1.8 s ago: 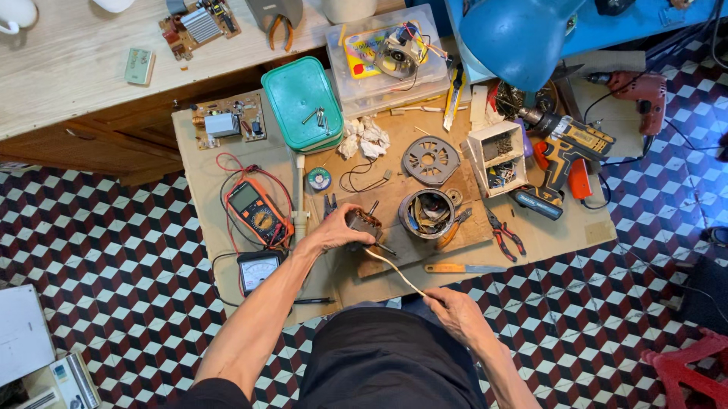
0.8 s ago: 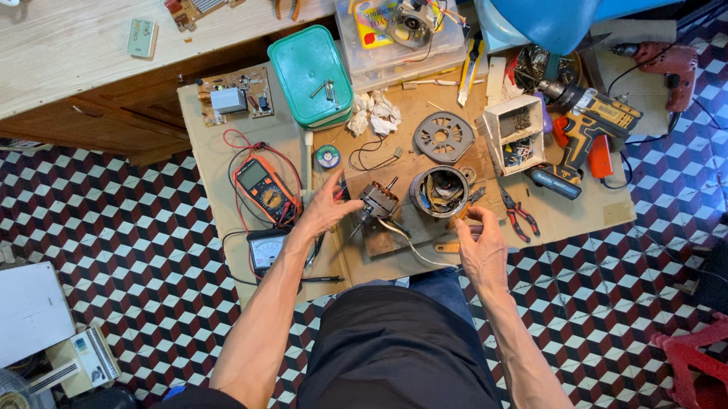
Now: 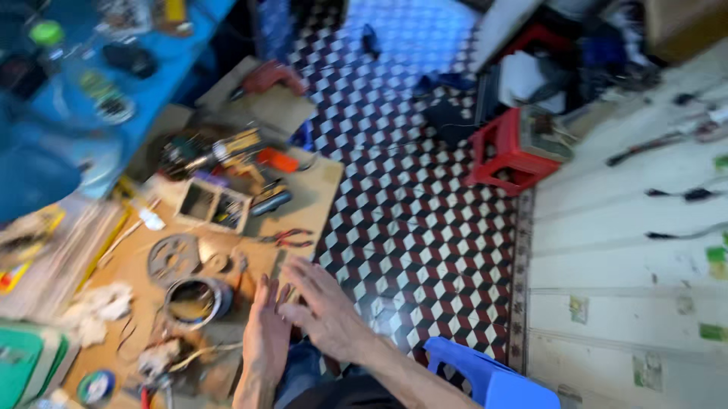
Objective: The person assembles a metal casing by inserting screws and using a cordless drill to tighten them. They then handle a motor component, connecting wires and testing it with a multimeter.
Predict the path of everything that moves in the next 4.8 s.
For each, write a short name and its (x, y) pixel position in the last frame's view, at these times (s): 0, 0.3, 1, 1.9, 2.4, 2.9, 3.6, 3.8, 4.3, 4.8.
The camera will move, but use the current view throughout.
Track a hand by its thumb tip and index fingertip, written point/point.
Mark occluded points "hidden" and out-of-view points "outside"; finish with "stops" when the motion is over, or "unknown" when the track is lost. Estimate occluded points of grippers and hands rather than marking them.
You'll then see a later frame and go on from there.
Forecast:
table fan base with open motor housing: (546, 131) (546, 131) (546, 131) (546, 131) (665, 12) (671, 5) (591, 48) (574, 51) outside outside
copper-wound stator: hidden hidden (585, 92) (585, 92) (585, 92) (585, 92) (585, 92) (583, 91) (578, 87) (572, 83)
left hand: (259, 289)/(280, 269) (410, 224)/(431, 223) (459, 174)/(449, 187) (682, 12)/outside (683, 32)/outside (679, 18)/outside (641, 31)/(649, 1) (624, 31)/(628, 4) (624, 14)/outside (570, 16)/outside
right hand: (293, 311)/(296, 270) (464, 249)/(465, 245) (530, 208)/(521, 210) (638, 87)/(630, 96) (656, 67)/(654, 75) (678, 61)/(676, 73) (549, 78)/(546, 88) (525, 73)/(526, 81) (532, 76)/(536, 68) (572, 77)/(584, 72)

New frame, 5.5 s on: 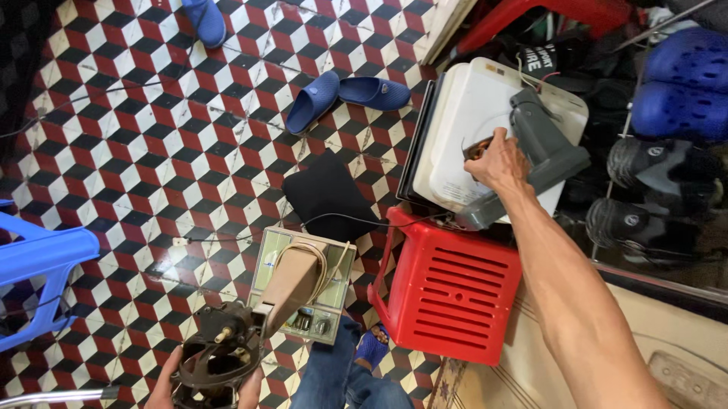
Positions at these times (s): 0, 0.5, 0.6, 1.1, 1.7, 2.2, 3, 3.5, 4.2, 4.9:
table fan base with open motor housing: (290, 284) (259, 308) (242, 343) outside outside outside outside outside outside outside
copper-wound stator: (479, 151) (499, 156) (479, 186) (479, 186) hidden hidden hidden hidden hidden hidden
left hand: (184, 359)/(211, 344) (217, 407)/(143, 397) outside outside unknown
right hand: (468, 167)/(497, 134) (469, 177)/(506, 131) (442, 222)/(459, 183) outside outside outside outside outside outside outside

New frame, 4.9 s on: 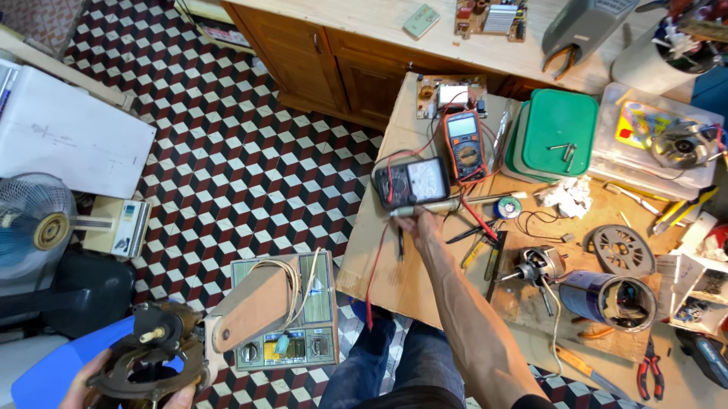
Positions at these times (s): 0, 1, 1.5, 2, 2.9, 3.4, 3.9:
table fan base with open motor housing: (253, 304) (282, 301) (348, 285) (464, 295) (478, 296) (483, 292) (476, 297)
soldering iron with pale handle: (430, 207) (493, 206) stops
left hand: (169, 364)/(120, 330) (142, 367)/(137, 334) (310, 360)/(261, 288) (510, 315)/(473, 239) (505, 331)/(443, 241) (536, 318)/(426, 229) (398, 273)/(378, 235)
right hand: (415, 205)/(409, 200) (369, 239)/(369, 229) (455, 258)/(469, 239) (442, 311)/(456, 288) (495, 353)/(482, 330) (517, 364)/(503, 343) (537, 353)/(517, 326)

